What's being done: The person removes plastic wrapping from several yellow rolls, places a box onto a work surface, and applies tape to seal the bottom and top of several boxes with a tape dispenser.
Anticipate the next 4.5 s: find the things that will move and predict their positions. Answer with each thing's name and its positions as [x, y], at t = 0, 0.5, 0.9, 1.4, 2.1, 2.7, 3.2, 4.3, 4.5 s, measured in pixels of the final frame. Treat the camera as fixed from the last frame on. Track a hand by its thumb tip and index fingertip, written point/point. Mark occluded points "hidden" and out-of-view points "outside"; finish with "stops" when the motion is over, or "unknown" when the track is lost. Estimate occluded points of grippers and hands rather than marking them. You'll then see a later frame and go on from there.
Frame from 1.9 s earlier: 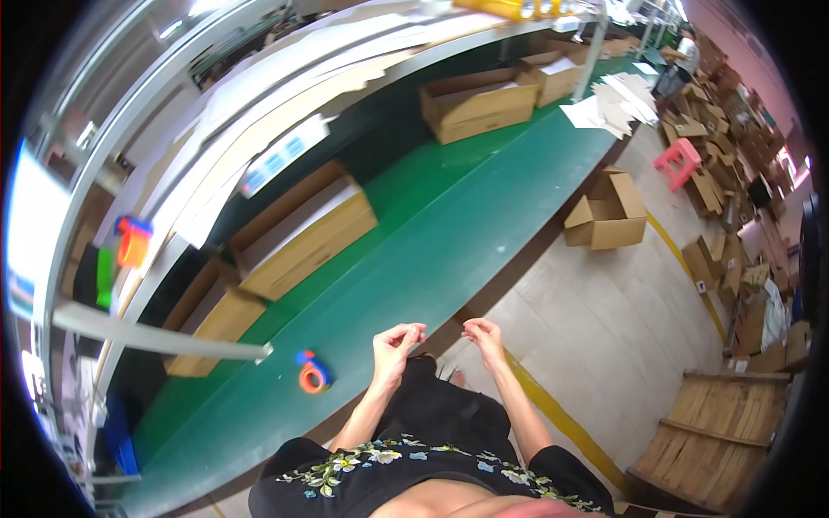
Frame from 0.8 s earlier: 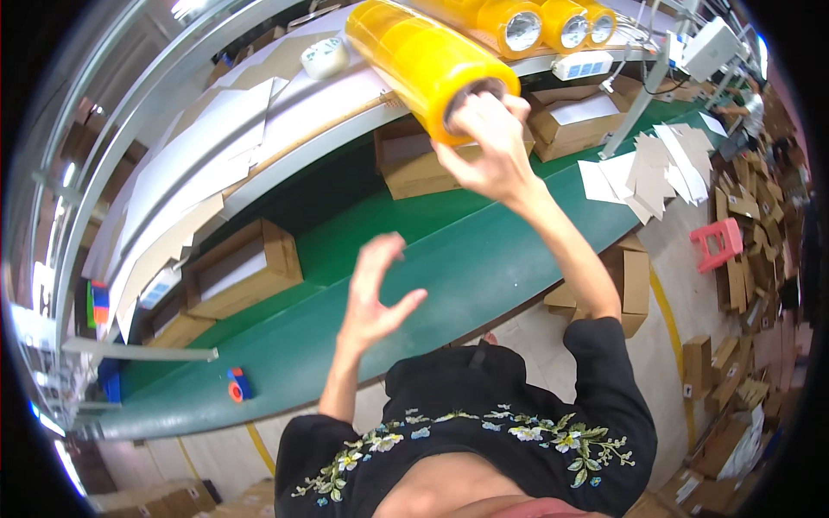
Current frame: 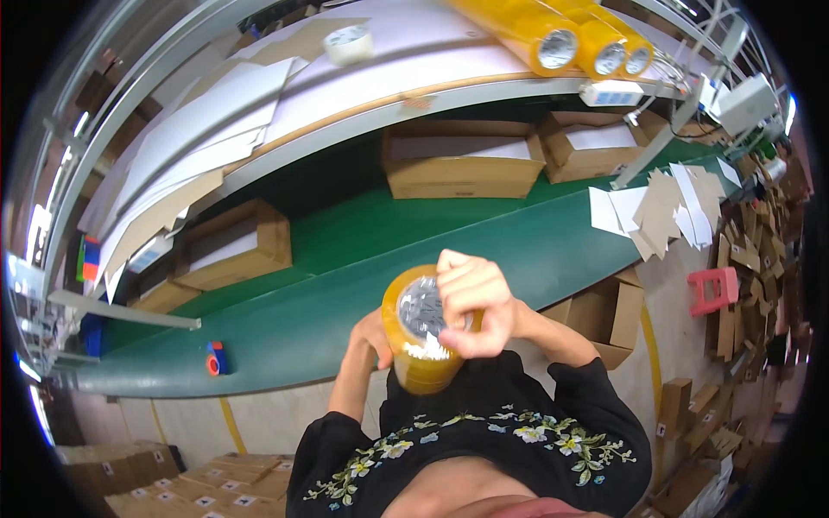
stack of yellow tape rolls: [425, 334] [408, 327] [406, 316] [411, 315] [361, 323] [373, 319] [350, 343] [362, 323] [365, 319]
clear plastic wrap: hidden hidden hidden hidden [370, 255] [403, 269] [370, 283] [372, 295] [371, 298]
left hand: [388, 374]/[435, 289] [403, 304]/[405, 276] [395, 292]/[402, 269] [379, 299]/[413, 275] [353, 289]/[393, 287] [395, 355]/[344, 306] [328, 359]/[344, 309] [324, 317]/[351, 287] [326, 315]/[346, 292]
right hand: [453, 328]/[477, 320] [384, 254]/[419, 264] [401, 219]/[426, 246] [472, 213]/[492, 243] [393, 233]/[390, 254] [386, 247]/[395, 270] [378, 271]/[402, 288] [359, 278]/[385, 287] [369, 291]/[393, 300]

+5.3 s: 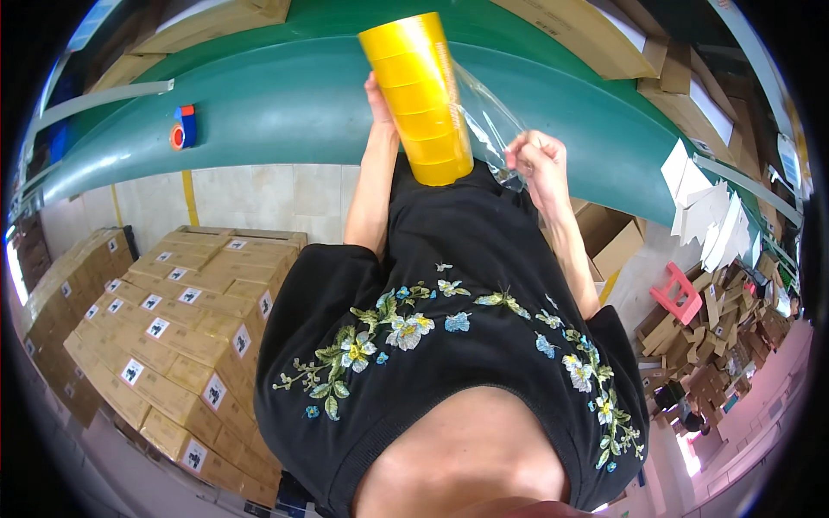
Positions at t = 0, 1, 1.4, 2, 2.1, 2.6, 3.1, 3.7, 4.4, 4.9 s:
stack of yellow tape rolls: [417, 100] [407, 119] [392, 121] [393, 102] [387, 102] [378, 104] [343, 92] [363, 111] [350, 158] [299, 131]
clear plastic wrap: [490, 127] [480, 171] [500, 139] [483, 202] [496, 177] [487, 169] [513, 196] [489, 117] [480, 193] [483, 201]
left hand: [376, 72]/[416, 56] [359, 69]/[399, 60] [402, 94]/[440, 88] [337, 102]/[365, 70] [336, 104]/[358, 75] [330, 95]/[351, 59] [271, 88]/[292, 49] [283, 104]/[313, 52] [278, 163]/[348, 78] [222, 162]/[270, 53]
right hand: [520, 153]/[534, 165] [461, 126]/[473, 131] [518, 109]/[519, 113] [489, 195]/[503, 190] [521, 181]/[532, 183] [480, 135]/[488, 113] [516, 171]/[526, 182] [456, 122]/[477, 108] [478, 180]/[494, 190] [577, 176]/[577, 193]

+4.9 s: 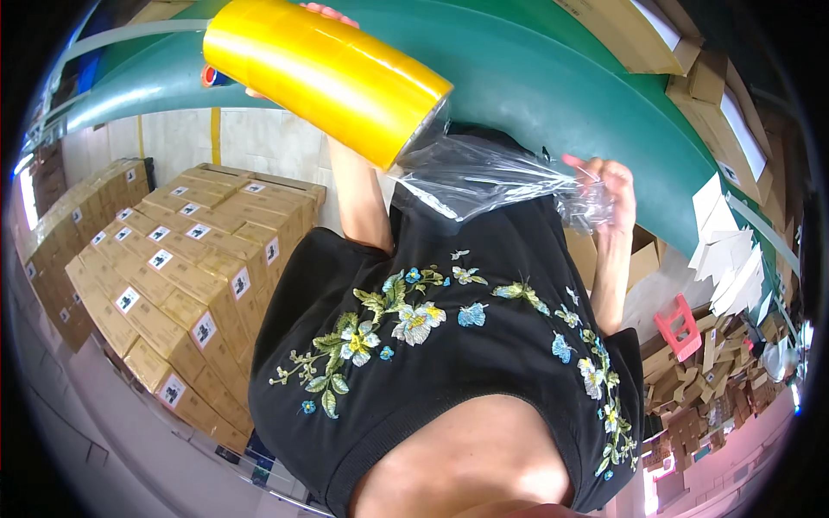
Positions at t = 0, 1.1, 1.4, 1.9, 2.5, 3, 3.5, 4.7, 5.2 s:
stack of yellow tape rolls: [326, 78] [345, 52] [348, 55] [313, 59] [351, 64] [400, 63] [415, 77] [503, 60] [458, 163]
clear plastic wrap: [505, 181] [491, 130] [476, 124] [569, 100] [513, 150] hidden hidden hidden hidden
single yellow tape roll: hidden hidden hidden hidden hidden hidden hidden outside [545, 142]
left hand: [243, 100]/outside [276, 66]/[294, 12] [280, 66]/[301, 13] [228, 80]/[250, 31] [285, 74]/[310, 41] [332, 57]/[361, 30] [351, 65]/[382, 41] [512, 87]/outside [498, 191]/[511, 120]
right hand: [607, 176]/[603, 193] [447, 128]/[488, 108] [462, 105]/[472, 106] [617, 112]/[611, 90] [537, 168]/[549, 175] unknown

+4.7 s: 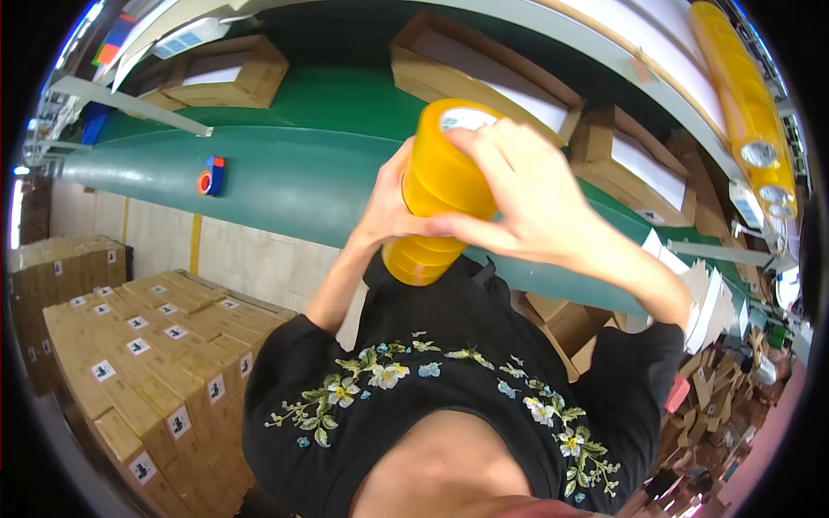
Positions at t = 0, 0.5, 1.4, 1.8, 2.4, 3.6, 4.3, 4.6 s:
stack of yellow tape rolls: [440, 192] [415, 279] [692, 95] [694, 50] [661, 20] stops
single yellow tape roll: [460, 132] [480, 245] [534, 290] [539, 307] [484, 264] [85, 73] stops
blue and orange tape dispenser: [210, 177] [210, 177] [210, 177] [210, 177] [210, 177] [210, 177] [252, 192] [192, 206]
left hand: [448, 212]/[441, 138] [448, 298]/[454, 239] [650, 166]/[695, 238] [663, 68]/[720, 53] [421, 240]/[418, 215] [228, 211]/[223, 197] [161, 108]/[159, 92] [167, 100]/[169, 95]
right hand: [456, 208]/[474, 133] [472, 258]/[489, 272] [556, 286]/[544, 288] [558, 301]/[547, 310] [486, 273]/[495, 263] [167, 51]/[165, 47] [261, 193]/[275, 183] [198, 214]/[207, 204]

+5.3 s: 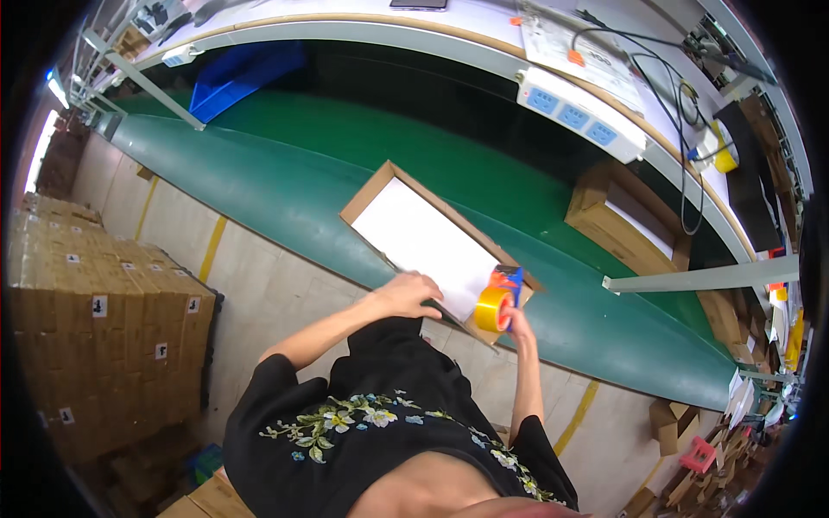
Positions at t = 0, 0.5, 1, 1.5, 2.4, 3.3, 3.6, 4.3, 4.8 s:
blue and orange tape dispenser: [499, 300] [511, 311] [521, 312] [498, 277] [421, 258] [426, 264] [456, 272] [458, 284] [535, 339]
long cardboard box: [434, 253] [440, 259] [433, 259] [436, 271] [434, 263] [434, 263] [434, 263] [445, 263] [444, 266]
left hand: [438, 302]/[438, 287] [372, 250]/[377, 221] [396, 239]/[387, 197] [395, 244]/[375, 214] [407, 233]/[410, 242] [405, 242]/[410, 236] [372, 215]/[370, 215] [383, 216]/[382, 220] [432, 251]/[428, 225]
right hand: [503, 312]/[500, 299] [508, 321]/[506, 310] [518, 324]/[516, 307] [505, 285]/[500, 277] [425, 272]/[428, 232] [433, 279]/[432, 244] [461, 287]/[458, 254] [465, 303]/[461, 269] [540, 349]/[537, 324]

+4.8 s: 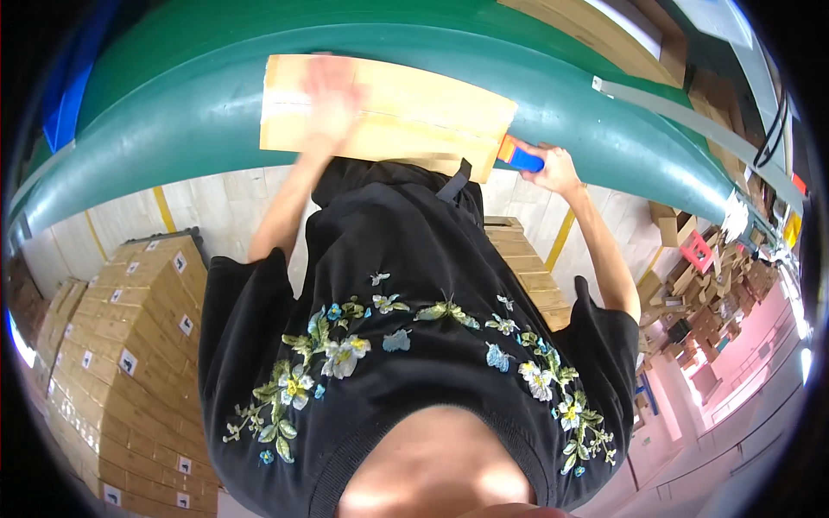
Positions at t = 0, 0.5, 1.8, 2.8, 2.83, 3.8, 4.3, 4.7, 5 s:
blue and orange tape dispenser: [521, 155] [511, 133] [442, 127] stops
long cardboard box: [386, 114] [377, 112] [348, 114] stops
left hand: [365, 92]/[347, 64] [465, 84]/[458, 74] [291, 77]/[288, 79] stops
right hand: [529, 169]/[520, 140] [509, 122]/[516, 109] unknown

